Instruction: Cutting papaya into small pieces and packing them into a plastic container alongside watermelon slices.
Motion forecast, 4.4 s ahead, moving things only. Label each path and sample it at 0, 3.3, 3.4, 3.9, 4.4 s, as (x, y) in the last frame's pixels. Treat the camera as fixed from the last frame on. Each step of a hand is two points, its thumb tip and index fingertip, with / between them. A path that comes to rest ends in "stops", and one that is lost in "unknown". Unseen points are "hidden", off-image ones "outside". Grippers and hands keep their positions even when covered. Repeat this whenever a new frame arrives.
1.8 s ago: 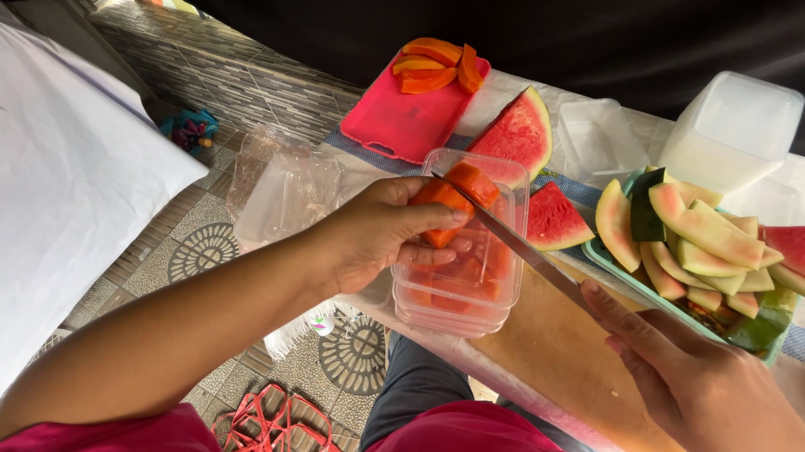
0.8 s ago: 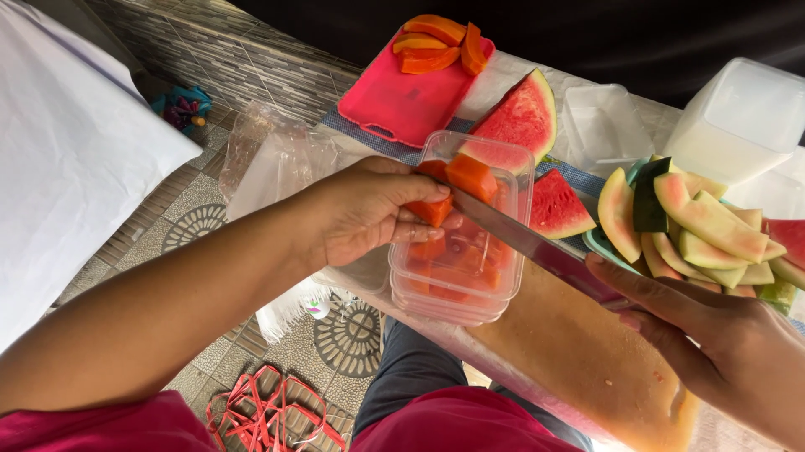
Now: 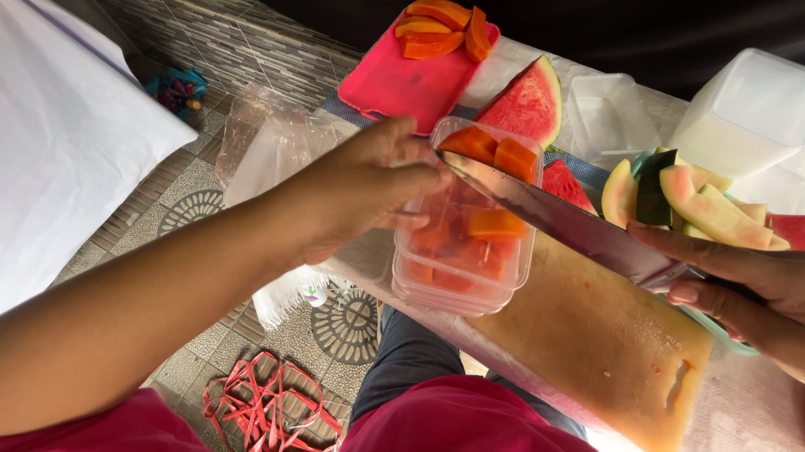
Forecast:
large kitchen knife with black handle: (604, 244) (746, 296) (729, 287) (647, 254) (602, 292)
long peeled papaya wedge: (433, 46) (417, 15) (417, 23) (430, 139) (445, 254)
left hand: (450, 171)/(423, 117) outside/(439, 9) (432, 1)/(436, 7) (451, 137)/(465, 119) (475, 257)/(488, 232)
right hand: (679, 294)/(639, 228) (725, 378)/(760, 352) (718, 357)/(749, 324) (709, 335)/(711, 274) (682, 363)/(660, 300)

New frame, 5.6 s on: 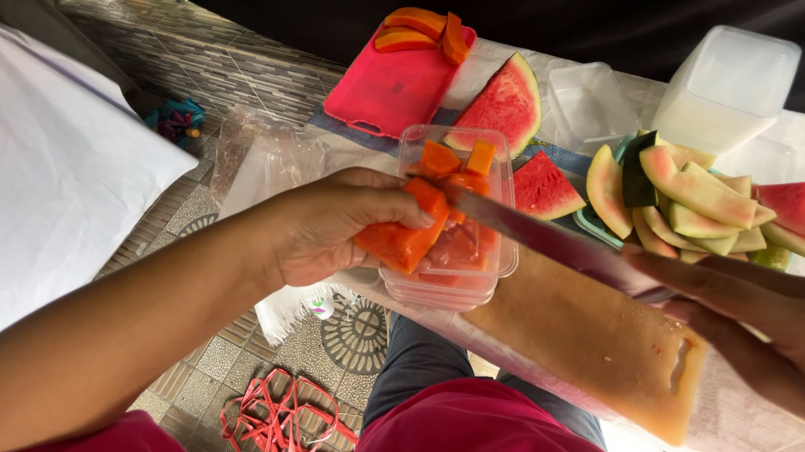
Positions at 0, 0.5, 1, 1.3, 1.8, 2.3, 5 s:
large kitchen knife with black handle: (597, 262) (583, 260) (589, 256) (586, 263) (578, 274) (574, 276) hidden
left hand: (427, 217)/(447, 217) (429, 212)/(455, 216) (423, 218)/(452, 208) (414, 222)/(433, 189) (427, 226)/(452, 192) (428, 216)/(455, 172) (428, 62)/(426, 41)
right hand: (675, 313)/(636, 246) (689, 323)/(649, 257) (674, 305)/(639, 241) (697, 316)/(653, 250) (671, 323)/(623, 259) (652, 310)/(606, 256) unknown

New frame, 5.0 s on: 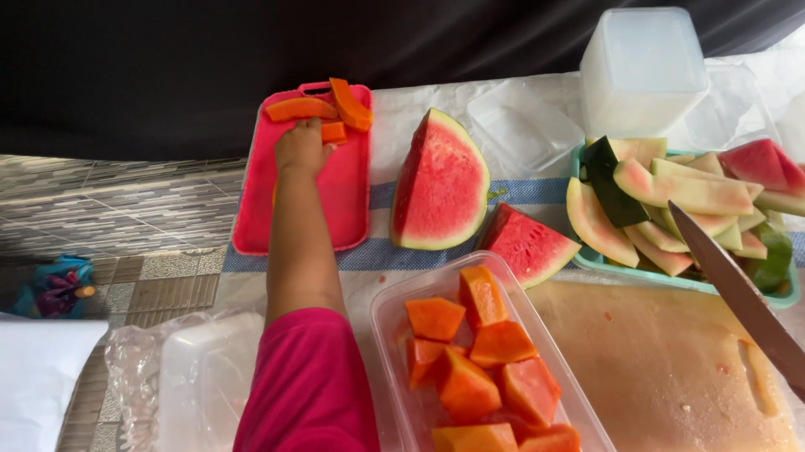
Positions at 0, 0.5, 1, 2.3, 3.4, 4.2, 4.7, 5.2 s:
large kitchen knife with black handle: hidden hidden (714, 309) (734, 343) (737, 418) (693, 352) (730, 441) (707, 360)
thick peeled papaya wedge: hidden (328, 188) (323, 208) (347, 277) outside outside outside outside
left hand: (330, 146)/(317, 124) (350, 170)/(333, 133) (339, 213)/(317, 196) (318, 206)/(381, 186) outside outside/(490, 425) (419, 450)/(496, 411) outside

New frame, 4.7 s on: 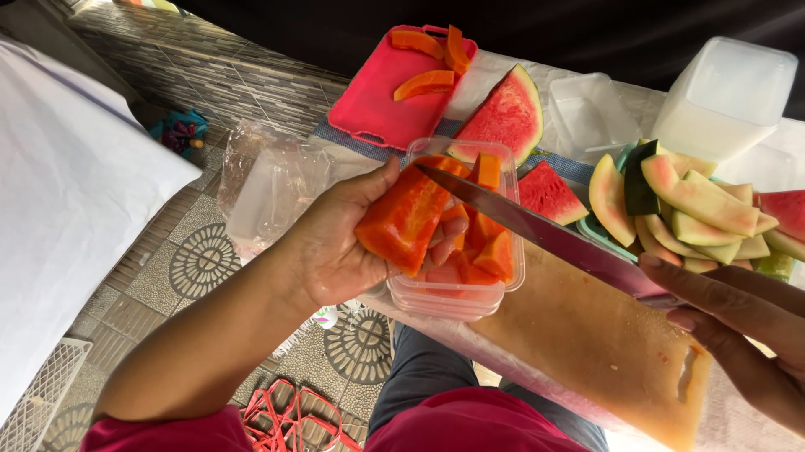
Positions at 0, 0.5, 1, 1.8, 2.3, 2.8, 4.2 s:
large kitchen knife with black handle: (589, 256) (619, 256) (639, 255) (611, 252) (591, 264) (573, 274) (680, 245)
thick peeled papaya wedge: (405, 216) (392, 244) (326, 205) (396, 216) (407, 222) (412, 225) (372, 79)
left hand: (398, 156)/(450, 176) (388, 168)/(449, 190) (318, 153)/(382, 177) (359, 144)/(440, 177) (387, 154)/(458, 181) (396, 153)/(462, 185) (371, 44)/(385, 53)

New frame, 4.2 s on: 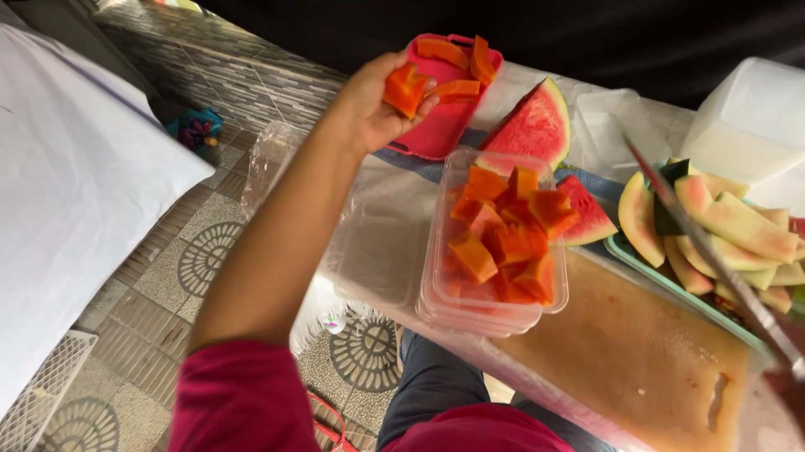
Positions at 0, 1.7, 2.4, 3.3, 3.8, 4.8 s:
large kitchen knife with black handle: (729, 276) (621, 337) stops
thick peeled papaya wedge: (405, 90) (437, 110) stops
clear plastic container lid: hidden hidden (572, 199) (486, 219) (514, 214) (602, 147)
right hand: outside/(494, 16) (785, 105)/(777, 95) (615, 243)/(610, 244) (504, 309)/(501, 273) (516, 214)/(514, 144) (647, 130)/(707, 83)

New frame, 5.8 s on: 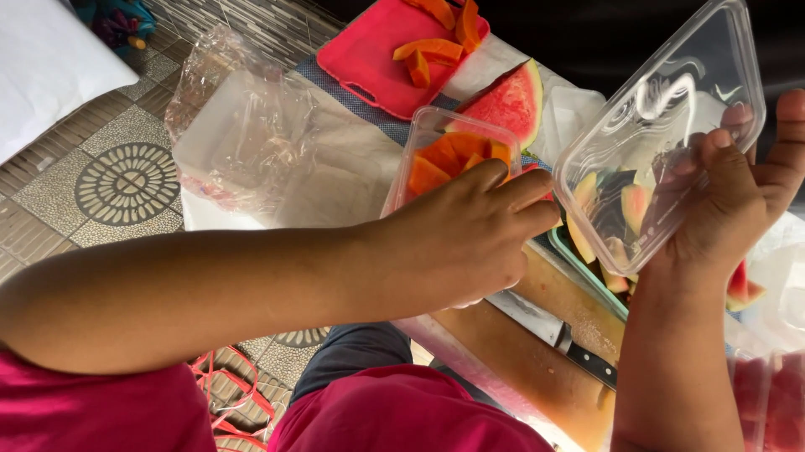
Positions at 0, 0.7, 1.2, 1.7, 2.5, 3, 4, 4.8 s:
clear plastic container lid: (658, 136) (659, 137) (469, 197) (454, 191) (449, 193) (449, 188) (449, 191) (442, 192)
left hand: (494, 241)/(471, 271) (486, 234)/(484, 240) (431, 200)/(429, 148) (400, 195)/(392, 146) (392, 201)/(394, 161) (395, 172)/(401, 137) (424, 97)/(418, 108) (404, 106)/(391, 81)
right hand: (712, 131)/(789, 102) (714, 135)/(787, 105) (498, 161)/(517, 119) (486, 145)/(487, 114) (496, 150)/(477, 132) (419, 208)/(447, 153) (413, 268)/(390, 262) (491, 201)/(457, 191)

